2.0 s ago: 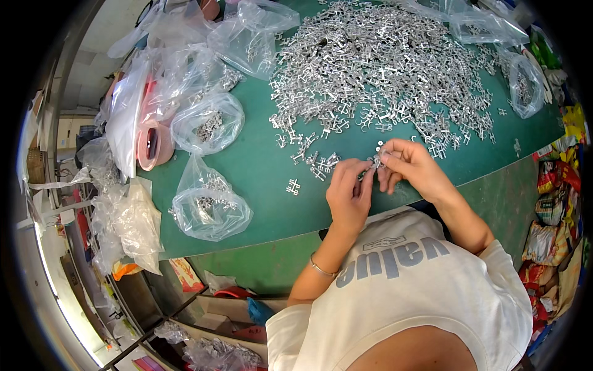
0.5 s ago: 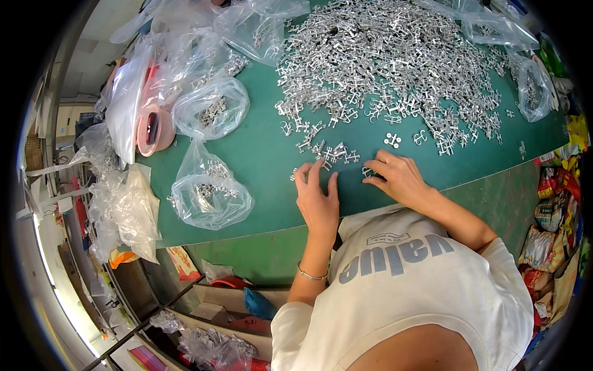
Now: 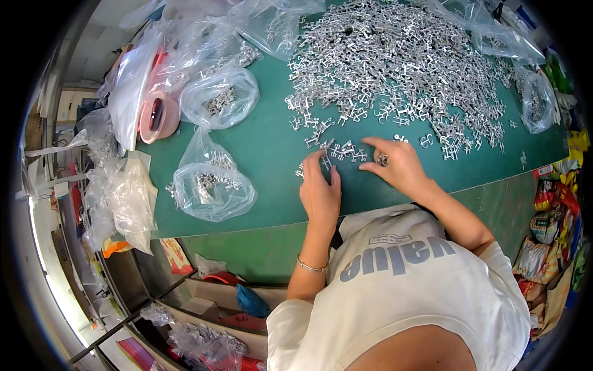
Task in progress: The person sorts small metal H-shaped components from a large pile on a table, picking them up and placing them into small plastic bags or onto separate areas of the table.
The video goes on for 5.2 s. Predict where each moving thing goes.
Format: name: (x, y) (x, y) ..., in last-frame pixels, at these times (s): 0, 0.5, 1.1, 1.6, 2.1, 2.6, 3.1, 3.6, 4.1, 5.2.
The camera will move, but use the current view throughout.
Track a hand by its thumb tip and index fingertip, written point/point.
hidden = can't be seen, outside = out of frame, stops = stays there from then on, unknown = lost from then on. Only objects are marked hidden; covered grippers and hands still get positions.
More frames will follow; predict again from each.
bunch of metal H-shaped components: (383, 160) (408, 140) hidden hidden (398, 140) (379, 146) (360, 152) (369, 144) (374, 141) hidden
metal H-shaped component: hidden (331, 168) (329, 171) (328, 171) (333, 182) stops
metal H-shaped component: hidden hidden hidden hidden hidden hidden (337, 155) (336, 154) (325, 155) (325, 149)
left hand: (334, 170)/(321, 151) (336, 179)/(324, 153) (329, 183)/(317, 165) (332, 183)/(325, 174) (333, 180)/(323, 169) (331, 171)/(321, 161) (332, 165)/(326, 155) (328, 162)/(328, 153) (325, 161)/(327, 156) (307, 158)/(307, 158)
right hand: (365, 159)/(367, 152) (387, 138)/(386, 140) (371, 170)/(368, 162) (378, 135)/(378, 126) (392, 117)/(384, 127) (344, 165)/(336, 149) (348, 165)/(344, 147) (349, 153)/(354, 159) (353, 147)/(357, 151) (352, 142)/(352, 128)

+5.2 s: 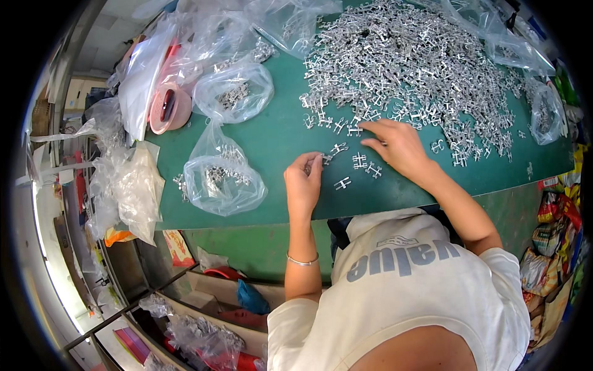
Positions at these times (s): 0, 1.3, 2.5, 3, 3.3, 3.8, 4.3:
bunch of metal H-shaped components: hidden (389, 160) (402, 152) (397, 164) (395, 171) (403, 173) (412, 174)
small bunch of metal H-shaped components: hidden hidden hidden (353, 173) (353, 185) (368, 186) (384, 187)
left hand: (319, 156)/(319, 156) (322, 172)/(333, 136) (332, 169)/(322, 153) (352, 176)/(353, 161) (364, 188)/(365, 173) (365, 182)/(362, 165) (382, 193)/(388, 172)
right hand: (365, 143)/(365, 129) (378, 134)/(362, 145) (384, 151)/(379, 157) (378, 163)/(378, 176) (378, 171)/(379, 168) (383, 147)/(380, 141) (394, 177)/(393, 182)

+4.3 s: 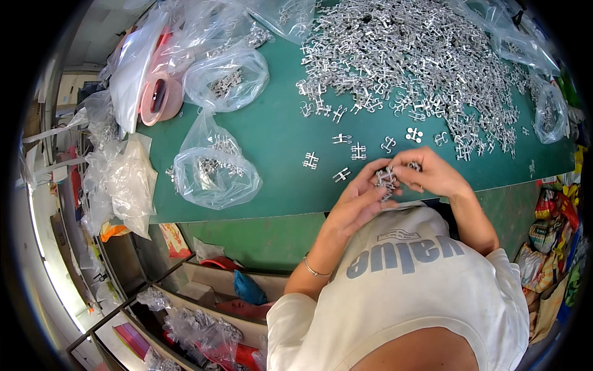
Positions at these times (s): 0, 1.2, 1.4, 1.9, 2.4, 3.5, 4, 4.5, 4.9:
bunch of metal H-shaped components: (414, 167) (419, 152) (419, 150) (501, 174) hidden (519, 142) (550, 112) hidden hidden
small bunch of metal H-shaped components: (385, 180) (360, 185) (351, 187) (404, 167) hidden (440, 137) (442, 143) (467, 140) (481, 132)
left hand: (383, 186)/(389, 163) (375, 175)/(370, 156) (374, 178)/(375, 161) (423, 163)/(426, 151) (442, 134)/(444, 121) (441, 115)/(446, 112) (443, 126)/(445, 118) (453, 102)/(472, 112) (466, 115)/(469, 111)
right hand: (395, 169)/(394, 175) (393, 156)/(391, 131) (404, 150)/(400, 148) (506, 148)/(497, 146) (482, 143)/(488, 130) (532, 140)/(520, 118) (556, 125)/(552, 117) (488, 155)/(495, 128) (486, 133)/(480, 116)

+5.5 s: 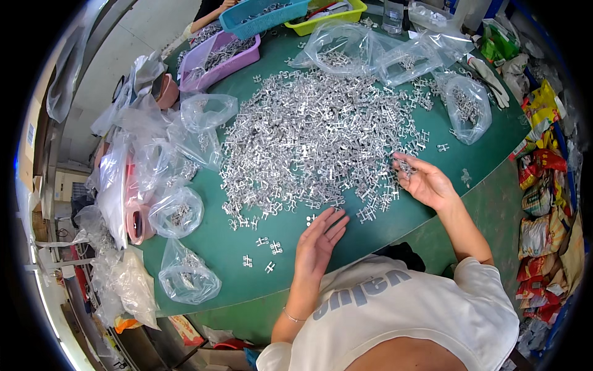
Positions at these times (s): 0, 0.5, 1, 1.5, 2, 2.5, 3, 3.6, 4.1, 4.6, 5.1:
small bunch of metal H-shaped components: (404, 168) (388, 144) hidden hidden hidden hidden hidden hidden hidden hidden hidden
bunch of metal H-shaped components: hidden hidden hidden hidden (361, 211) (369, 190) (365, 188) (361, 186) (348, 195) (328, 210) (308, 225)
left hand: (322, 221)/(332, 209) (309, 223)/(318, 212) (334, 207)/(329, 186) (314, 208)/(308, 197) (284, 226)/(285, 215) (328, 198)/(324, 181) (268, 206)/(263, 193) (282, 214)/(273, 200) (270, 225)/(270, 213) (266, 235)/(260, 214) (289, 241)/(283, 219)
right hand: (409, 160)/(394, 155) (392, 131)/(379, 130) (376, 185)/(363, 152) (381, 194)/(383, 184) (368, 213)/(365, 203) (371, 183)/(358, 175) (364, 175)/(365, 164) (348, 174)/(339, 172) (336, 184)/(332, 186) (326, 199)/(323, 190) (296, 233)/(296, 221)

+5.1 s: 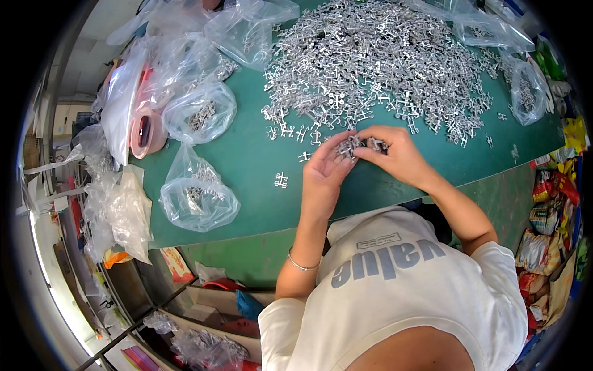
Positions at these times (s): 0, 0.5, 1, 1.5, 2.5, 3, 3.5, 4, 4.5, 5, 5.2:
bunch of metal H-shaped components: (374, 145) (393, 132) (390, 156) (395, 143) (409, 142) (401, 154) (401, 155) (403, 154) (403, 158) (398, 163) (396, 174)
metal H-shaped component: hidden (329, 156) (353, 157) (346, 159) (355, 161) (360, 159) (358, 167) hidden hidden hidden hidden
left hand: (350, 158)/(345, 132) (335, 156)/(332, 138) (352, 165)/(351, 146) (348, 165)/(344, 148) (357, 165)/(354, 150) (375, 167)/(367, 148) (377, 168)/(373, 148) (380, 164)/(372, 145) (374, 166)/(373, 158) (367, 166)/(368, 161) (364, 167)/(366, 161)
right hand: (358, 151)/(358, 139) (380, 130)/(379, 135) (385, 142)/(374, 148) (387, 144)/(381, 132) (395, 140)/(393, 135) (387, 156)/(384, 150) (387, 155)/(383, 149) (383, 153)/(387, 148) (391, 148)/(383, 152) (386, 157)/(378, 159) (387, 160)/(377, 162)

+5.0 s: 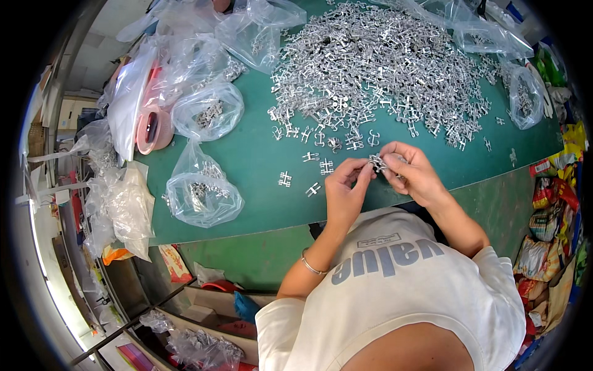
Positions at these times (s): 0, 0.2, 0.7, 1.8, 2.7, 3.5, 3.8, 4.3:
bunch of metal H-shaped components: (398, 163) (396, 174) (401, 176) (401, 172) (399, 169) (417, 148) (414, 152) hidden
metal H-shaped component: hidden hidden hidden hidden (351, 165) (363, 169) (355, 170) (358, 176)
left hand: (368, 167)/(370, 162) (366, 168)/(367, 161) (366, 168)/(370, 167) (370, 179)/(362, 168) (355, 173)/(353, 149) (357, 176)/(354, 156) (361, 182)/(353, 163) (359, 184)/(356, 162)
right hand: (387, 158)/(379, 160) (388, 160)/(378, 162) (386, 161)/(378, 160) (380, 165)/(381, 158) (392, 150)/(389, 155) (405, 154)/(407, 153) (401, 156)/(402, 155) (399, 150)/(397, 138)

